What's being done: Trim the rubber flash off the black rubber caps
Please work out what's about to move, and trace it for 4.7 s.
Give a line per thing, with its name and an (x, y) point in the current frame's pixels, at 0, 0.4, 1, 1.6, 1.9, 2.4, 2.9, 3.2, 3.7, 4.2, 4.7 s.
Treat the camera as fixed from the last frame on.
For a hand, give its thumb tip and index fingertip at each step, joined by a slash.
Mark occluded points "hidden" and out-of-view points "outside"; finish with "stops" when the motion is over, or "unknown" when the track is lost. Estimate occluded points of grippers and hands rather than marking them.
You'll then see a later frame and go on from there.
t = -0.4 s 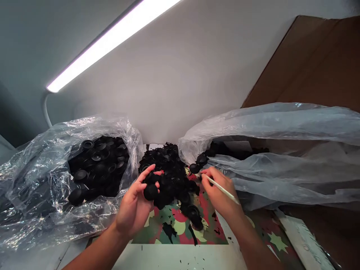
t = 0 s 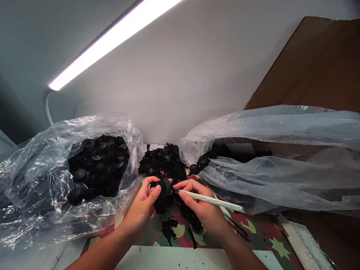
white craft knife: (211, 200) (208, 209) (205, 202) (206, 200) (210, 217) (205, 232) (204, 203) (204, 198) (196, 222) (186, 227) (183, 234)
black rubber cap: (159, 192) (165, 198) (159, 186) (153, 185) (167, 192) (166, 195) (158, 183) (149, 177) (164, 192) (167, 196) (166, 195)
left hand: (163, 184)/(160, 182) (175, 201)/(169, 196) (162, 186)/(148, 174) (151, 175)/(157, 177) (170, 192)/(165, 184) (174, 196)/(167, 189) (158, 183)/(156, 179) (147, 177)/(147, 164) (168, 195)/(160, 189) (170, 194)/(168, 193) (166, 188)/(160, 196)
right hand: (180, 191)/(183, 200) (179, 192)/(180, 200) (191, 191)/(191, 199) (182, 196)/(187, 206) (178, 193)/(177, 201) (178, 198)/(174, 206) (190, 190)/(189, 197) (196, 196)/(197, 201) (174, 200)/(169, 183) (167, 201)/(172, 205) (167, 198)/(177, 213)

